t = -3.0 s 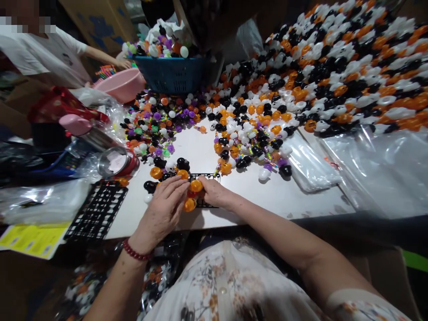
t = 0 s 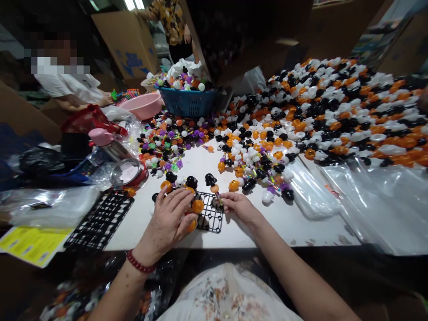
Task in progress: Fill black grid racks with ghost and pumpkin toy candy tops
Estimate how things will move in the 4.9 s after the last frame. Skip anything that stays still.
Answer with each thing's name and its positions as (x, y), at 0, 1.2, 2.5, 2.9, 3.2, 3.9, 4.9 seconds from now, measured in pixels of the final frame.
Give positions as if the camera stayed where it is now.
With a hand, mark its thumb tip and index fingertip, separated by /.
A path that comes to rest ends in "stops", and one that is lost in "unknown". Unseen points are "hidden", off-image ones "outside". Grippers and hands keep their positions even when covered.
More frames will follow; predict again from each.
black ghost candy toy: (211, 183) (193, 182) stops
orange pumpkin candy toy: (234, 186) (234, 186) hidden (209, 183) (204, 191) (202, 198) (199, 195)
left hand: (192, 214)/(197, 197) (189, 206)/(199, 190) (198, 217)/(208, 200) (198, 216)/(206, 199) (197, 215)/(205, 198) (197, 213)/(207, 196) (196, 208)/(202, 189)
right hand: (220, 200)/(218, 198) (206, 192)/(207, 193) (241, 177)/(237, 176) (204, 198)/(203, 193) (204, 202)/(201, 195) (204, 206)/(198, 204) (245, 182)/(241, 181)

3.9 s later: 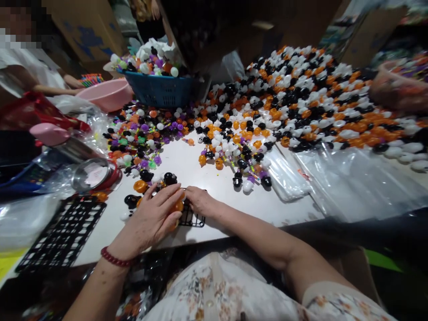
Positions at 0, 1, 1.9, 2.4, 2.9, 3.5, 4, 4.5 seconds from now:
white ghost candy toy: hidden hidden hidden hidden (228, 154) (191, 176) (185, 177) (184, 180)
left hand: (177, 212)/(186, 193) (174, 208)/(180, 186) (173, 203)/(179, 181) (174, 201)/(180, 183) (183, 201)/(188, 186) (177, 199)/(182, 184) (177, 196)/(183, 179) (180, 192)/(187, 177)
right hand: (187, 202)/(180, 201) (226, 174)/(223, 173) (178, 183)/(175, 188) (240, 161)/(237, 159) (232, 158)/(231, 157) (187, 187)/(187, 186) (188, 187)/(184, 185) (190, 190)/(183, 189)

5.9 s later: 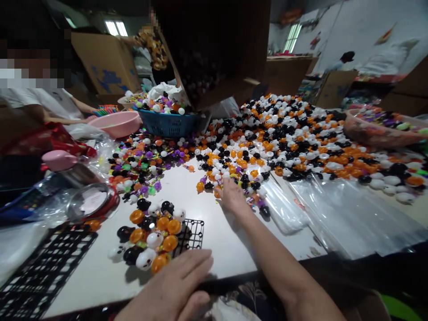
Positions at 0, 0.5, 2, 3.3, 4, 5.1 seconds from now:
black grid rack: (182, 238) (183, 238) (186, 225) (188, 240) (188, 232) (188, 232)
white skull candy toy: hidden (222, 199) (181, 244) stops
white and purple candy toy: (246, 216) (246, 216) (246, 216) (246, 216) (246, 216) (199, 220)
left hand: (199, 288)/(211, 256) (196, 273)/(196, 250) (184, 267)/(188, 252) (174, 253)/(181, 232) (185, 246)/(193, 227) (183, 245)/(192, 227)
right hand: (216, 189)/(221, 185) (217, 206)/(220, 205) (185, 251)/(181, 246) (193, 226)/(190, 223) (220, 220)/(210, 214) (187, 231)/(190, 226)

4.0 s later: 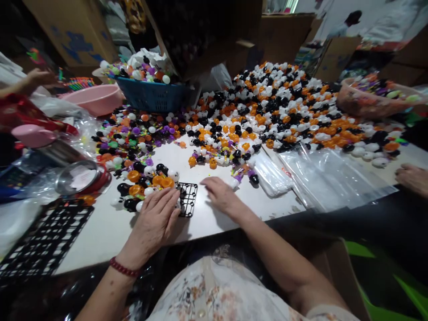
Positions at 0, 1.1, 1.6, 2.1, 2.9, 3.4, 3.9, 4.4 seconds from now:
white and purple candy toy: (233, 184) (190, 188) (186, 189) (183, 189) (179, 195) stops
black candy toy with yellow stem: hidden hidden hidden hidden hidden hidden (236, 155) (207, 174)
left hand: (177, 209)/(183, 192) (175, 208)/(182, 192) (175, 206)/(183, 188) (175, 206)/(183, 186) (182, 206)/(183, 190) (183, 203)/(184, 191) (184, 204)/(182, 186) (167, 201)/(173, 185)
right hand: (210, 188)/(201, 183) (180, 199)/(182, 195) (181, 203)/(179, 197) (182, 200)/(179, 195) (182, 207)/(178, 205) (179, 207)/(177, 204) (228, 166)/(229, 165) (215, 170)/(214, 171)

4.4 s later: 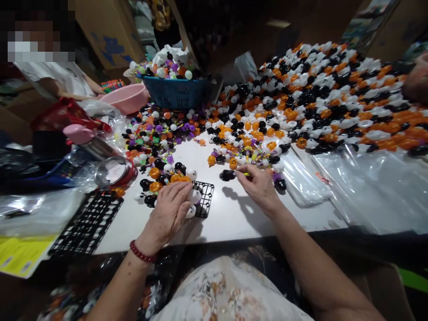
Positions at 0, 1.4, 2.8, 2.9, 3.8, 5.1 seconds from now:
white and orange candy toy: hidden hidden (208, 177) (207, 178) (198, 187) (198, 188)
left hand: (187, 202)/(193, 186) (194, 201)/(199, 183) (194, 203)/(198, 185) (194, 203)/(198, 185) (199, 199)/(201, 185) (193, 197)/(201, 183)
right hand: (237, 172)/(235, 173) (263, 171)/(266, 171) (202, 187)/(203, 185) unknown

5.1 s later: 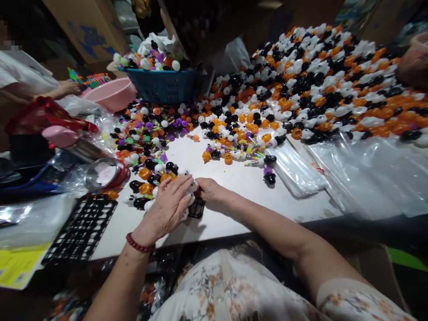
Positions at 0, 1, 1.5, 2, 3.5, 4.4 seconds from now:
right hand: (195, 193)/(191, 191) (195, 195)/(188, 190) (154, 176)/(141, 163) (182, 195)/(179, 188) (185, 167)/(190, 176) (274, 170)/(264, 172)

